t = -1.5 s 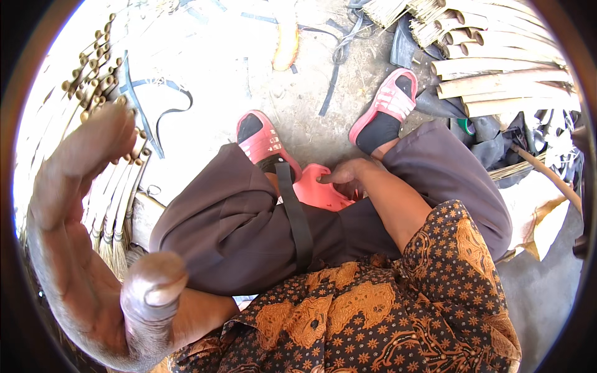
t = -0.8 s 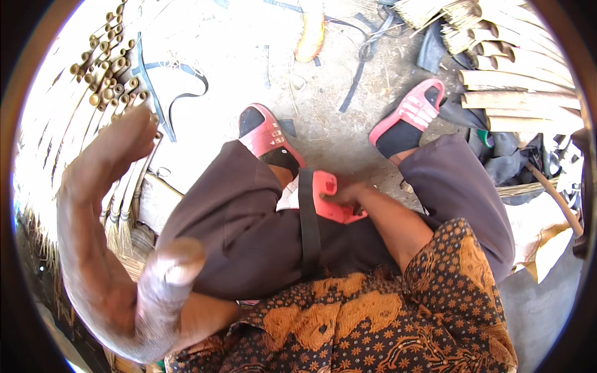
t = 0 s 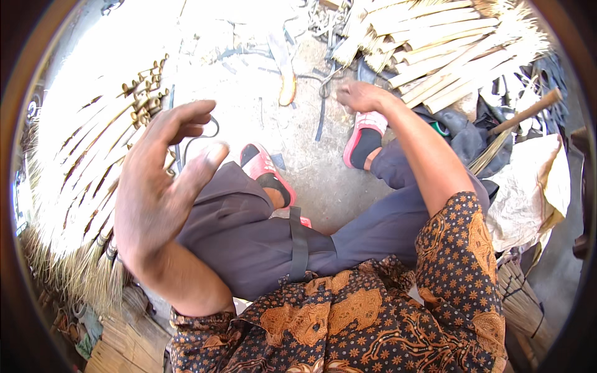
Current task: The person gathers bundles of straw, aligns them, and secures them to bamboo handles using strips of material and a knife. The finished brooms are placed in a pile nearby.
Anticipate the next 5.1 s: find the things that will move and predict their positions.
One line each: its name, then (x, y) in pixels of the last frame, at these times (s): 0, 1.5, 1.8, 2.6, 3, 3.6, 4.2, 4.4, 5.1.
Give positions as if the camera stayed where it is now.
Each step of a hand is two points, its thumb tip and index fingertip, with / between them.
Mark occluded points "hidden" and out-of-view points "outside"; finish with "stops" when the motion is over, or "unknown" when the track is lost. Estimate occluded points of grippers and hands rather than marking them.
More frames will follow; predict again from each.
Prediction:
straw bundle: hidden (377, 12) (379, 12) (378, 37) (269, 1) (226, 2) (482, 130) (451, 113) (291, 69)
left hand: (221, 148)/(209, 104) (300, 183)/(282, 133) unknown
right hand: (333, 97)/(343, 100) (366, 40)/(375, 43) (338, 56)/(358, 67) (332, 71)/(323, 76) (286, 159)/(299, 128) (273, 169)/(294, 126) (487, 140)/(486, 127) (561, 206)/(558, 190) (327, 118)/(316, 123)

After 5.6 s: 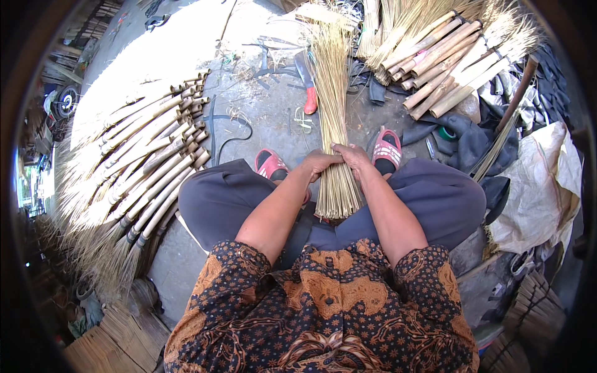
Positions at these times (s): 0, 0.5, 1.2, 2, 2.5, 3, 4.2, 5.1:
straw bundle: (333, 121) (334, 120) (320, 109) (291, 19) (415, 86) (352, 76) (241, 56) (213, 55)
straw bundle: hidden hidden (358, 99) (499, 157) (509, 140) stops
left hand: (343, 158)/(342, 155) (336, 154)/(337, 154) (330, 144)/(324, 152) (318, 102)/(310, 114) (402, 146)/(385, 148) (358, 137)/(356, 119) (308, 90)/(312, 104) (294, 80)/(301, 102)
right hand: (332, 144)/(330, 149) (336, 147)/(333, 149) (344, 122)/(348, 128) (469, 194)/(471, 201) (509, 122)/(496, 84) (325, 110)/(329, 100) (319, 150)/(326, 141) (324, 152)/(325, 135)

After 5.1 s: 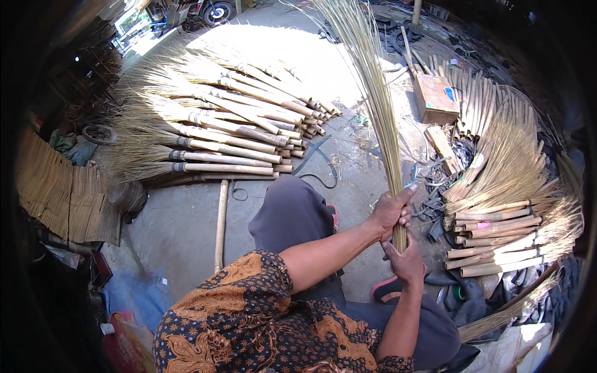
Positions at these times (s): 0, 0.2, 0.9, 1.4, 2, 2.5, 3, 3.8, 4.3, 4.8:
straw bundle: (382, 121) (368, 124) (413, 131) (509, 212) (536, 267) (531, 253) (534, 233) (367, 124) (372, 127) (306, 141)
bamboo handle with straw tuft: hidden hidden (526, 229) (526, 229) (494, 214) (512, 209) (516, 228) (362, 159) (336, 156) (338, 165)
left hand: (414, 185)/(405, 201) (398, 142)/(392, 162) (435, 166)/(426, 185) (486, 220)/(482, 229) (450, 222)/(445, 211) (483, 207)/(480, 215) (436, 275)/(442, 261) (349, 116)/(359, 122) (313, 140)/(328, 143) (333, 149)/(326, 149)
right hand: (389, 242)/(395, 232) (453, 236)/(434, 219) (452, 243)/(459, 229) (479, 253)/(480, 248) (509, 269)/(509, 268) (505, 254)/(503, 253) (510, 231)/(502, 239) (385, 217)/(393, 214) (374, 191)/(380, 190) (340, 173)/(347, 167)

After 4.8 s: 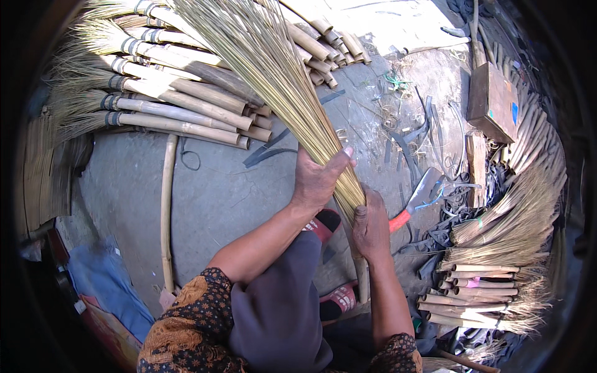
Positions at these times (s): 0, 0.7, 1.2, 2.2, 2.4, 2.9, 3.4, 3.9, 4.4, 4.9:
straw bundle: (303, 117) (301, 128) (305, 122) (276, 133) (245, 182) (297, 209) (306, 209) (307, 211) (294, 217) (294, 218)
bamboo handle with straw tuft: (353, 238) (348, 254) (345, 257) (409, 296) (421, 303) (440, 243) (426, 201) (429, 199) (422, 198) (421, 197)
black rubber strip: (390, 262) (390, 262) (390, 262) (390, 262) (390, 262) (390, 262) (387, 259) (371, 251) (336, 227) (337, 231)
left hand: (349, 152)/(335, 142) (352, 169)/(345, 156) (346, 160)/(341, 160) (324, 196)/(321, 177) (293, 253)/(294, 215) (285, 207)/(287, 197) (309, 220)/(305, 207) (316, 218)/(312, 208) (313, 215)/(319, 190) (313, 215)/(322, 188)
right hand: (347, 201)/(361, 183) (322, 209)/(322, 175) (320, 204)/(331, 171) (320, 206)/(327, 192) (311, 215)/(317, 204) (316, 216)/(320, 207) (390, 258)/(394, 253) (371, 258)/(373, 253) (339, 216)/(338, 230) (341, 215)/(342, 229)

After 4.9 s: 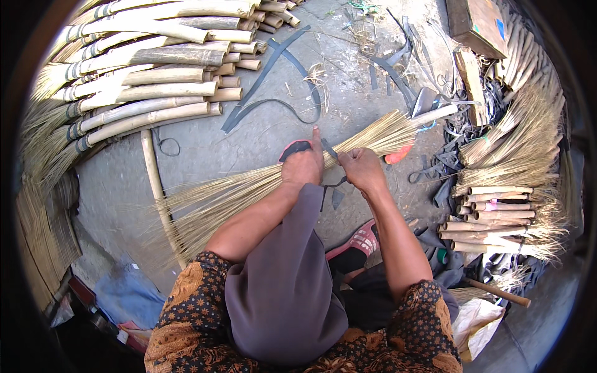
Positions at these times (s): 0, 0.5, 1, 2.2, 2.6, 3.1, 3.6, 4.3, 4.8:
straw bundle: (291, 170) (299, 160) (307, 167) (323, 171) (306, 171) (314, 170) stops
bamboo handle with straw tuft: (422, 118) (429, 106) (448, 123) (458, 116) (430, 121) (426, 123) stops
black rubber strip: (340, 173) (335, 179) (329, 149) (338, 176) (331, 163) (334, 168) (334, 172) (333, 166) (327, 165)
left hand: (310, 162)/(312, 131) (321, 172)/(318, 158) (329, 186)/(324, 174) (346, 168)/(331, 175) (340, 176)/(329, 165) (336, 178)/(327, 161) (336, 175)/(325, 168) (336, 175)/(324, 163) (341, 173)/(323, 163)
right hand: (339, 155)/(344, 169) (344, 197)/(341, 204) (346, 158)/(350, 150) (342, 191)/(338, 193) (344, 186)/(346, 180) (345, 172)/(346, 168) (333, 184)/(340, 182) (336, 181)/(340, 179) (312, 190)/(312, 195)

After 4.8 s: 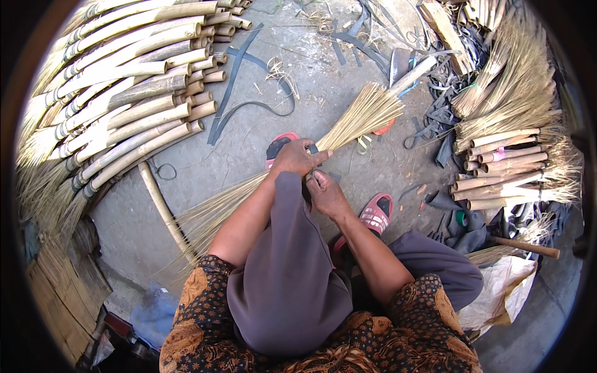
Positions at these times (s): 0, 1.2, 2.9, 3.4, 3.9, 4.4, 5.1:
straw bundle: (300, 159) (281, 153) (300, 160) (298, 161) (300, 162) (298, 161) (295, 166)
bamboo handle with straw tuft: (401, 85) (373, 76) (379, 106) (370, 105) (372, 108) (368, 101) (365, 107)
red-handled knife: (396, 84) (404, 95) (384, 143) (415, 129) (367, 154) (410, 127) (356, 147)
left hand: (330, 156)/(312, 150) (311, 153)/(296, 140) (331, 166)/(327, 159) (323, 164)/(319, 156) (328, 164)/(324, 151) (325, 164)/(326, 161) (328, 167)/(315, 151)
right hand: (306, 179)/(308, 184) (391, 114)/(403, 114) (402, 158)/(405, 160) (407, 147)/(409, 152) (383, 173)/(387, 172) (408, 150)/(409, 148) (378, 174)/(380, 172)

